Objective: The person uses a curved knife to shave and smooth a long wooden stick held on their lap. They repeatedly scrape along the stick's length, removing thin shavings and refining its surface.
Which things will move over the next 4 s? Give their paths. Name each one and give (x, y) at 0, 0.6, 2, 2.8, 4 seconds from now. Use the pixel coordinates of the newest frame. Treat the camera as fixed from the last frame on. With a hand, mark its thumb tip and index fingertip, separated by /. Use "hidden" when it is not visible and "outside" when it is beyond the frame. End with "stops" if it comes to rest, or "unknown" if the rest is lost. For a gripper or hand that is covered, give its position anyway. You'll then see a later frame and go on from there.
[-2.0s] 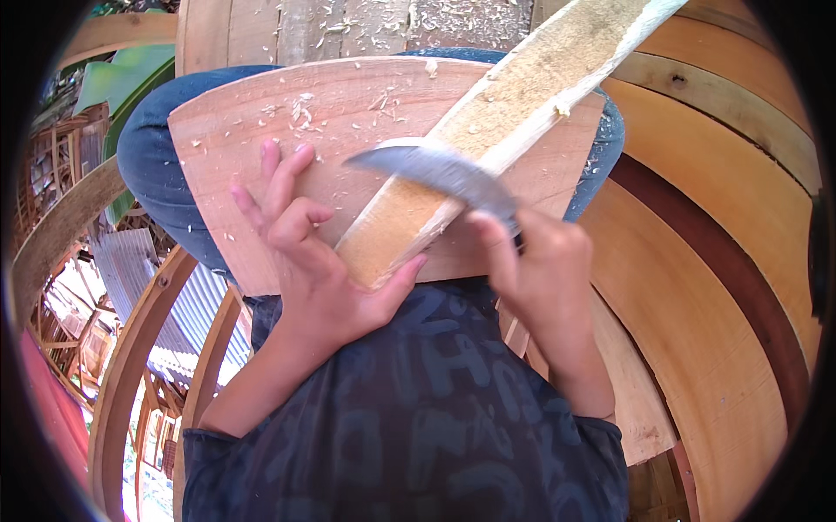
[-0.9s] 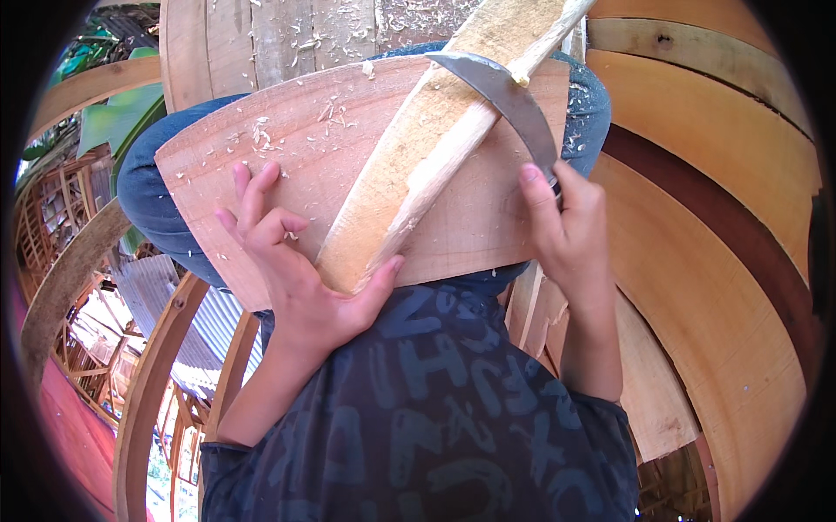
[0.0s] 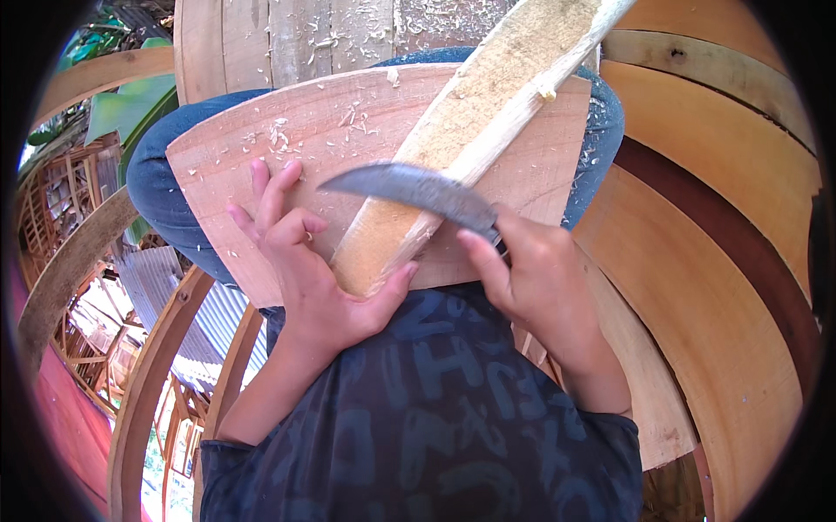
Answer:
curved knife with wooden handle: (438, 194) (477, 131) (553, 101) (538, 109) (638, 106)
long pale wooden stick: (481, 114) (466, 105) (470, 108) hidden (498, 104)
right hand: (489, 208)/(510, 217) (489, 193)/(505, 203) (527, 185)/(540, 176) (525, 220)/(525, 200) (601, 163)/(600, 170)

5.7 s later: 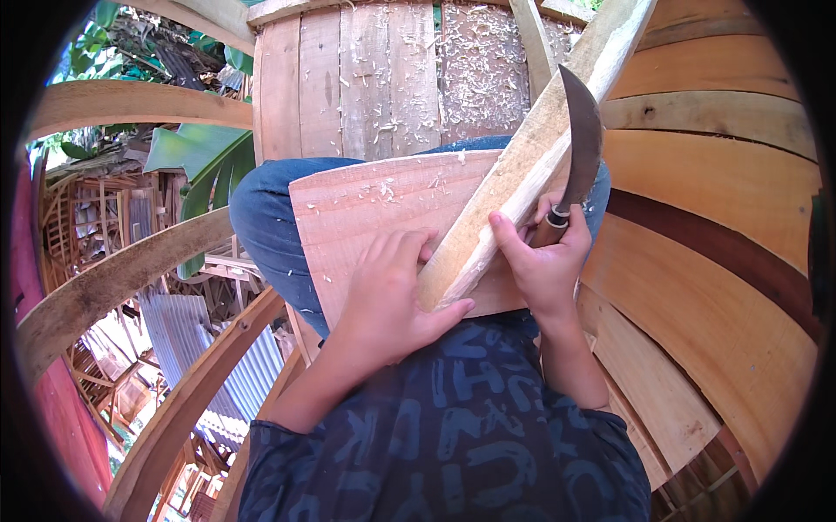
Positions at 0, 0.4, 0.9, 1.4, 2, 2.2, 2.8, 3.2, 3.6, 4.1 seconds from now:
curved knife with wooden handle: (584, 154) (600, 199) (532, 255) (504, 251) (515, 238) (522, 228) (491, 256) (646, 169) (489, 251) (644, 164)
long pale wooden stick: (538, 154) (535, 144) (530, 135) (524, 139) (524, 136) (524, 134) (512, 148) (513, 153) (500, 158) (511, 153)
left hand: (461, 305)/(432, 242) (473, 308)/(452, 247) (474, 294)/(450, 244) (474, 285)/(448, 242) (475, 282)/(450, 235) (474, 282)/(448, 238) (472, 284)/(444, 240) (466, 291)/(439, 247) (465, 285)/(444, 241) (464, 293)/(442, 247)
right hand: (492, 219)/(532, 212) (490, 227)/(535, 240) (529, 284)/(536, 279) (497, 267)/(540, 277) (500, 252)/(557, 254) (522, 230)/(569, 244) (483, 269)/(530, 274) (639, 180)/(644, 226) (478, 267)/(530, 264) (630, 176)/(635, 223)

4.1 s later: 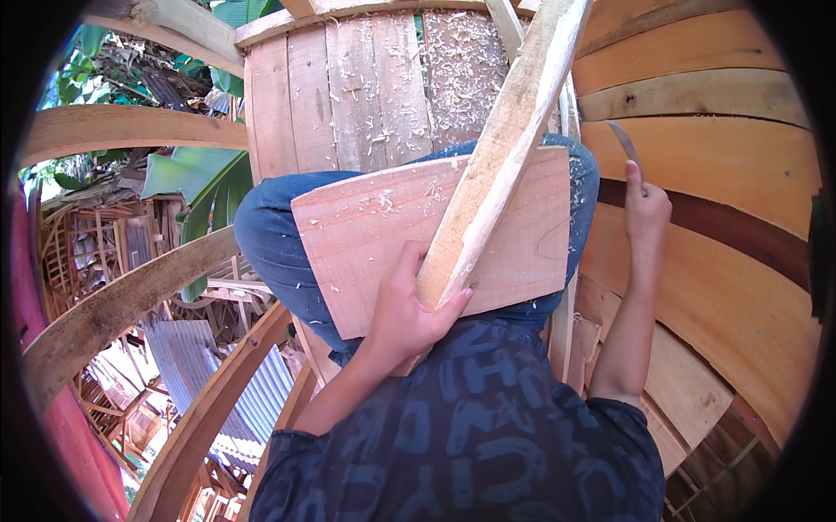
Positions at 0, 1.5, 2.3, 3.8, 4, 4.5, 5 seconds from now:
curved knife with wooden handle: (631, 151) (530, 208) (512, 225) (497, 227) (534, 178) (519, 193) (508, 201)
long pale wooden stick: (502, 154) (498, 169) (497, 165) (498, 165) (499, 162) (500, 162) (497, 170)
right hand: (618, 164)/(628, 209) (523, 214)/(577, 222) (496, 236)/(550, 227) (510, 237)/(535, 247) (530, 204)/(548, 218) (519, 215)/(543, 231) (525, 209)/(546, 229)

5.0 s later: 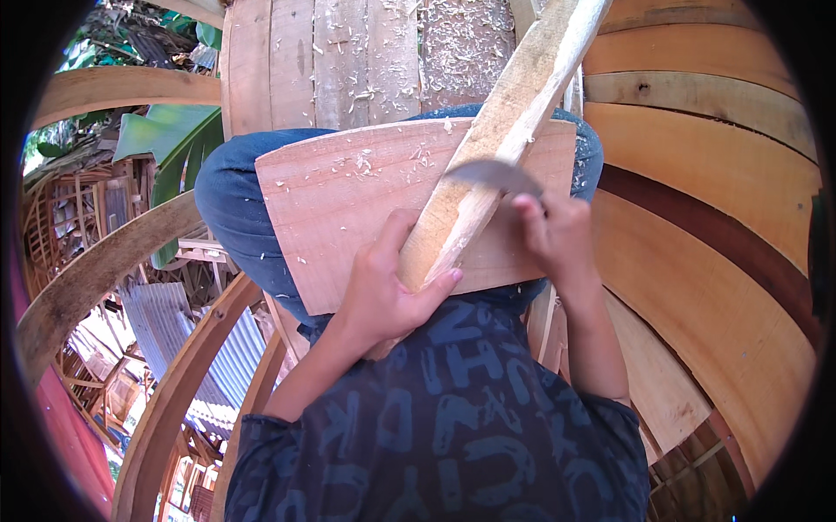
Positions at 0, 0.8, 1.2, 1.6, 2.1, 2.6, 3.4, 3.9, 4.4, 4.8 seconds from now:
curved knife with wooden handle: (504, 176) (493, 220) (528, 190) (557, 158) (498, 229) (528, 203) (508, 209) (665, 169) (579, 160) (584, 174)
long pale wooden stick: (496, 141) (496, 151) (495, 155) (492, 158) (485, 170) (485, 166) (481, 169) stops
right hand: (523, 188)/(542, 211) (503, 241)/(535, 254) (529, 215)/(561, 234) (574, 183)/(589, 217) (500, 246)/(532, 262) (523, 225)/(561, 235) (502, 232)/(540, 244) (654, 190)/(651, 234) (572, 185)/(594, 221) (554, 202)/(546, 210)

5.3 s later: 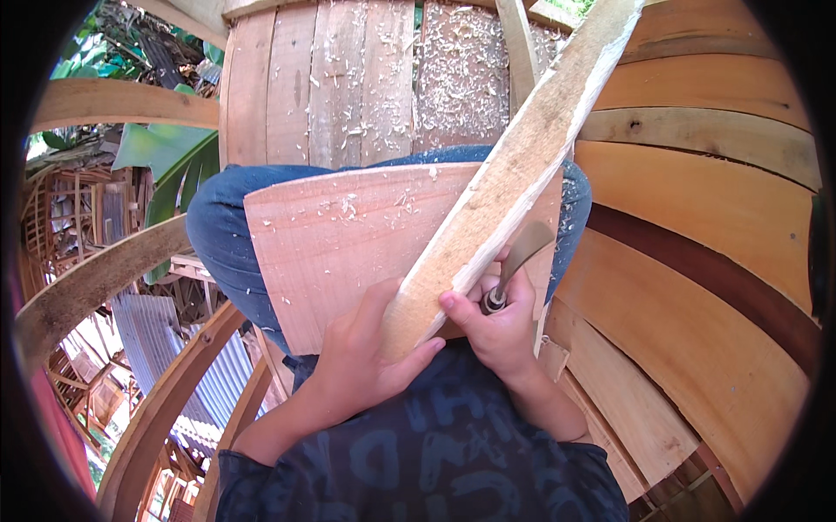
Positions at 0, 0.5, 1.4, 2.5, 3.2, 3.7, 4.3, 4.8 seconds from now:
curved knife with wooden handle: (515, 261) (398, 333) (436, 195) (429, 253) (434, 236) (449, 251) (406, 263) (419, 252)
long pale wooden stick: (519, 176) (482, 96) (398, 122) (414, 153) (421, 160) (421, 166) (429, 183) (429, 181)
left hand: (435, 344)/(405, 283) (352, 375)/(316, 322) (375, 330)/(373, 276) (385, 350)/(373, 274) (381, 364)/(382, 303) (384, 358)/(381, 293) (390, 346)/(365, 281) (390, 343)/(370, 279)
right hand: (437, 292)/(468, 264) (343, 347)/(370, 291) (357, 256)/(381, 201) (429, 265)/(489, 266) (438, 248)/(491, 258) (450, 265)/(496, 278) (401, 285)/(466, 280) (410, 272)/(477, 264)

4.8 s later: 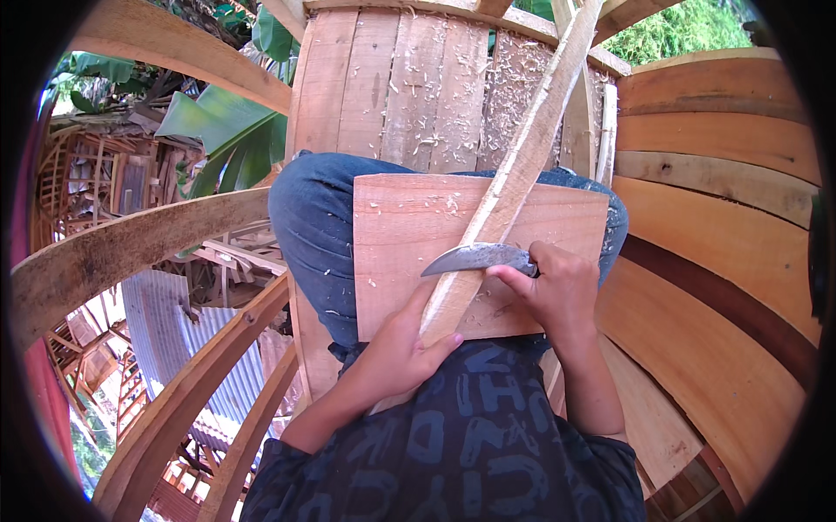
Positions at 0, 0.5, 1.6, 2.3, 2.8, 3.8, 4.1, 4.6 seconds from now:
curved knife with wooden handle: (491, 256) (651, 193) (471, 274) (479, 247) (476, 252) (452, 293) (456, 290) (496, 233)
long pale wooden stick: (509, 196) (508, 201) (485, 193) (475, 187) (472, 190) (481, 199) stops
left hand: (459, 335)/(443, 276) (457, 344)/(441, 291) (437, 356)/(439, 296) (416, 354)/(433, 305) (413, 357)/(431, 310) (420, 360)/(439, 316) (424, 358)/(439, 311) (428, 354)/(439, 306)
right hand: (485, 272)/(537, 272) (630, 205)/(637, 236) (482, 284)/(522, 289) (489, 269)/(516, 281) (493, 268)/(519, 281) (463, 309)/(500, 308) (479, 290)/(510, 294) (503, 257)/(530, 269)

